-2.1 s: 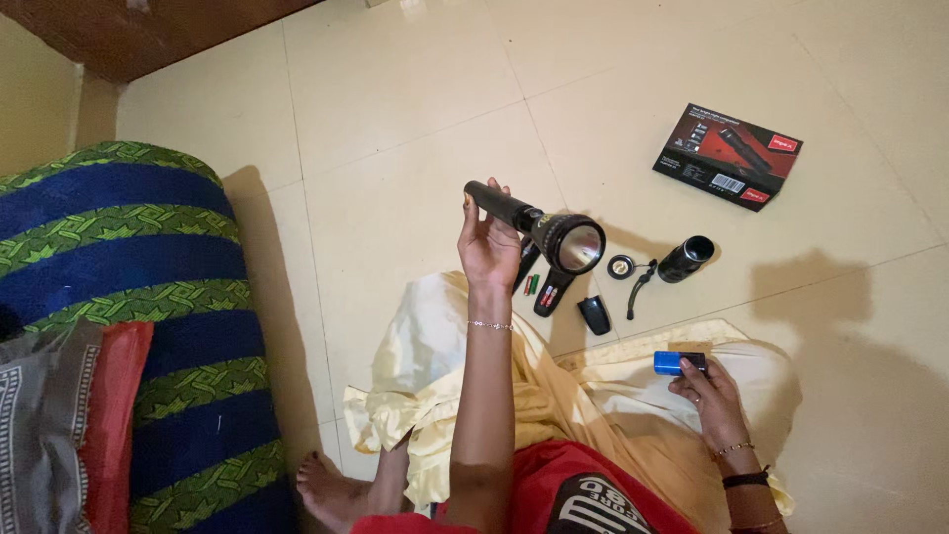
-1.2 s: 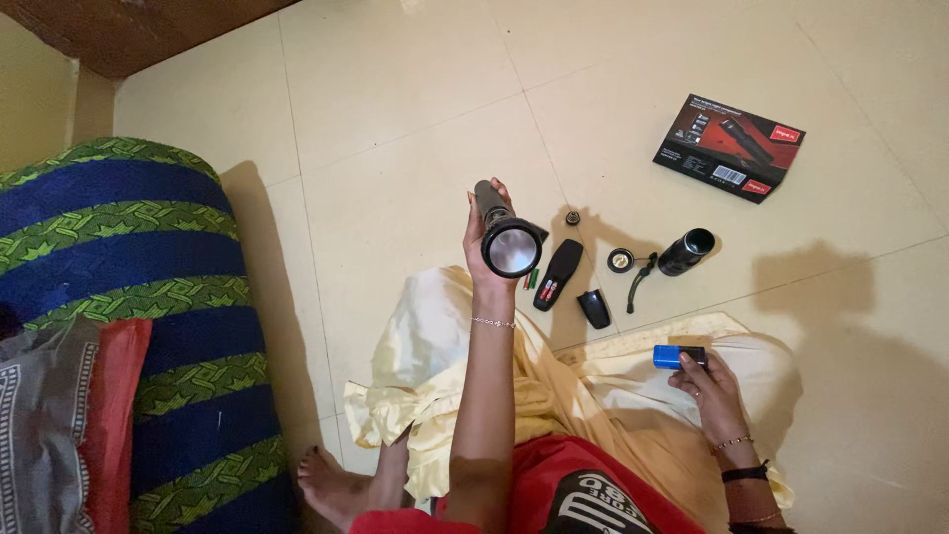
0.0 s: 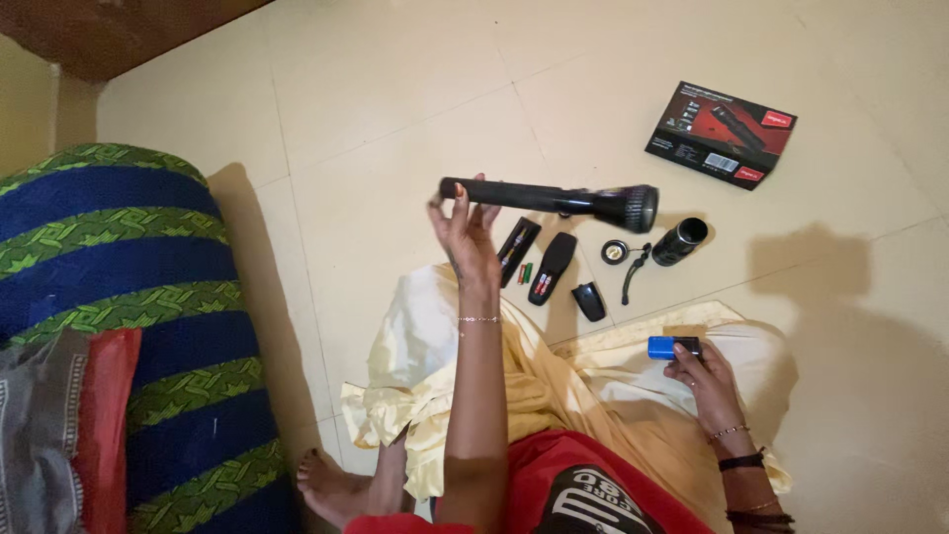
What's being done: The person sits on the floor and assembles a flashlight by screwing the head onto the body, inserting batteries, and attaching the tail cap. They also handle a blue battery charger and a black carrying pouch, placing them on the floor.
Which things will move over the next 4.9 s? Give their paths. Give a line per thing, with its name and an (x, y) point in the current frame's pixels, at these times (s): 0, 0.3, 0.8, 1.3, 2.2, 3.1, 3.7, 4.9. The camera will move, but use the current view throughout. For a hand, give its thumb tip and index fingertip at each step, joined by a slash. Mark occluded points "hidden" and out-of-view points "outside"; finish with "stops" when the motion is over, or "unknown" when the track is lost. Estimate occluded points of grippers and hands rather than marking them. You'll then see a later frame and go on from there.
long slim black flashlight: (549, 199) (556, 185) (604, 186) (601, 190) stops
thick black flashlight body: (679, 242) (679, 242) (679, 242) (679, 242) (679, 242) (679, 242) (679, 242) (653, 253)
left hand: (461, 192)/(451, 188) (544, 176)/(532, 166) (616, 177)/(606, 163) (612, 180)/(602, 167) (612, 186)/(602, 170) (607, 204)/(570, 156) (611, 291)/(595, 257) (610, 228)/(612, 211)
right hand: (681, 348)/(675, 348) (679, 347)/(675, 347) (678, 351)/(674, 352) (676, 353)/(671, 351) (675, 353)/(670, 351) (675, 352)/(671, 352) (702, 335)/(689, 337) (695, 345)/(685, 339)

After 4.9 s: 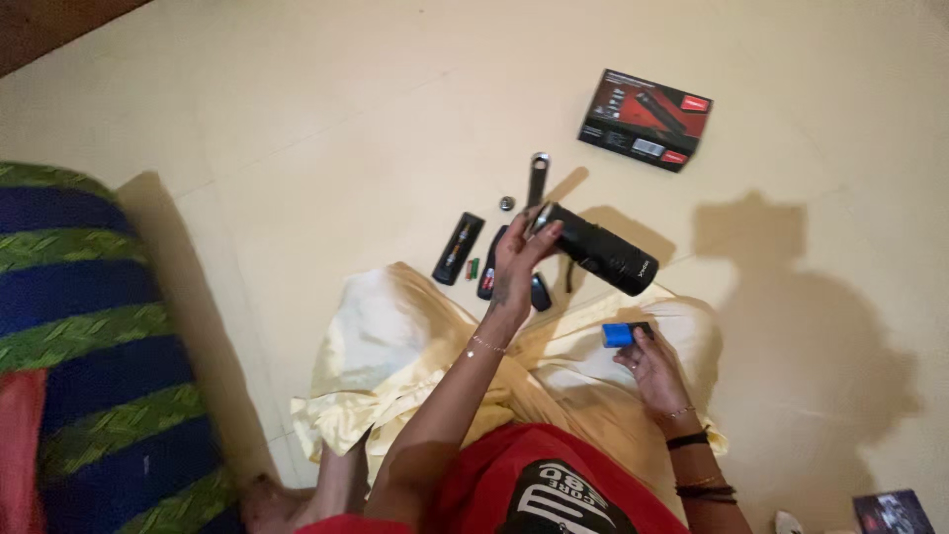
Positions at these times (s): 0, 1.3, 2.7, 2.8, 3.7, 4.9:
thick black flashlight body: (596, 249) (498, 294) (531, 329) (540, 332) (576, 364) (560, 343)
blue and black battery pack: (626, 334) (627, 330) (624, 318) (603, 319) (626, 311) (671, 359)
left hand: (553, 226)/(554, 208) (449, 274)/(492, 254) (478, 282)/(520, 284) (486, 286)/(526, 290) (595, 408)/(570, 320) (537, 356)/(551, 321)
right hand: (640, 332)/(631, 327) (641, 330)/(633, 322) (657, 323)/(608, 331) (635, 323)/(589, 332) (659, 316)/(600, 323) (687, 381)/(731, 352)

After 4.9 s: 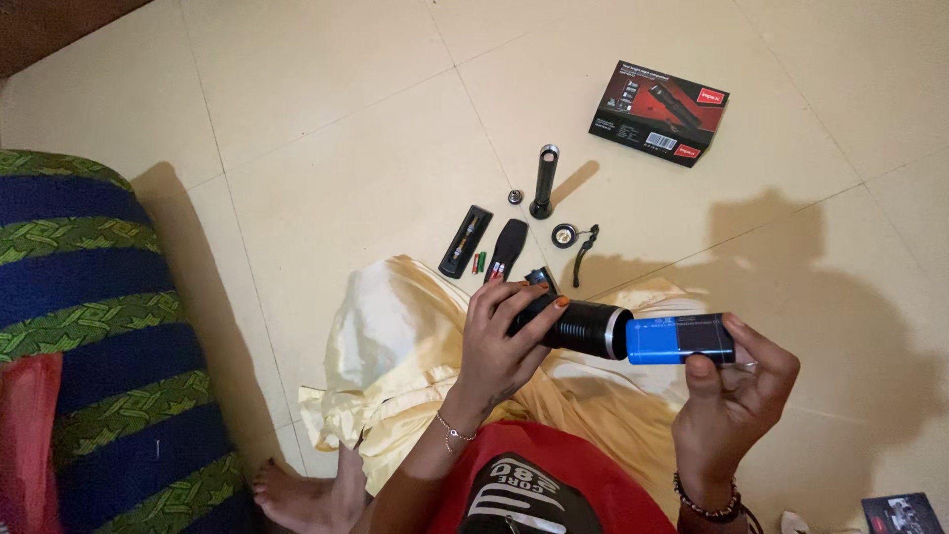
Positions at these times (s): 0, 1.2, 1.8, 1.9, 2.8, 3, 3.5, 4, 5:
thick black flashlight body: (569, 325) (572, 324) (565, 324) (562, 322) (553, 322) (554, 322) (551, 321) (520, 320) (439, 255)
blue and black battery pack: (681, 340) (656, 333) (634, 332) (631, 332) (616, 330) (615, 331) (609, 326) (569, 321) (464, 253)
left hand: (546, 339)/(560, 302) (555, 341)/(568, 304) (549, 338)/(563, 307) (548, 337)/(561, 307) (536, 333)/(550, 308) (535, 331)/(551, 308) (531, 329)/(547, 305) (503, 337)/(508, 302) (447, 271)/(413, 235)
right hand: (697, 361)/(743, 333) (660, 354)/(717, 322) (630, 352)/(659, 312) (623, 352)/(649, 311) (612, 353)/(624, 310) (610, 354)/(621, 312) (608, 353)/(614, 307) (620, 297)/(616, 260) (559, 260)/(574, 235)

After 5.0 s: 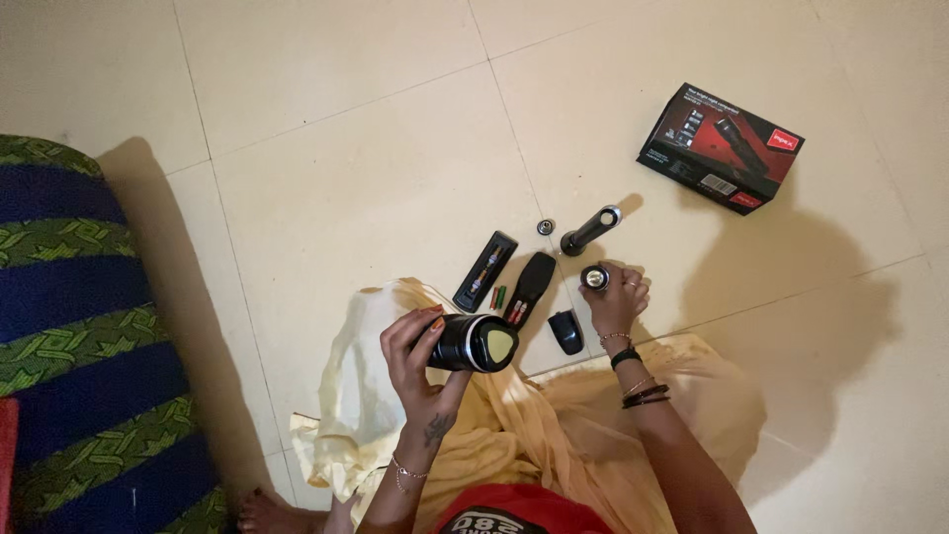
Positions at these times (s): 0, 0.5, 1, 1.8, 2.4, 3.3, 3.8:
thick black flashlight body: (469, 343) (497, 378) (577, 448) (637, 521) outside outside outside
blue and black battery pack: (498, 344) (532, 382) (619, 457) (702, 508) hidden hidden hidden
black tail cap with wrist strap: (595, 277) (669, 311) (663, 411) outside outside outside outside
left hand: (474, 354)/(442, 326) (498, 389)/(472, 358) (567, 462)/(559, 428) outside/(631, 490) outside/(641, 519) outside/(652, 524) outside/(659, 531)
right hand: (580, 291)/(600, 265) (654, 317)/(675, 297) (660, 415)/(654, 405) outside/(736, 454) outside/(733, 500) outside/(723, 495) outside/(720, 516)

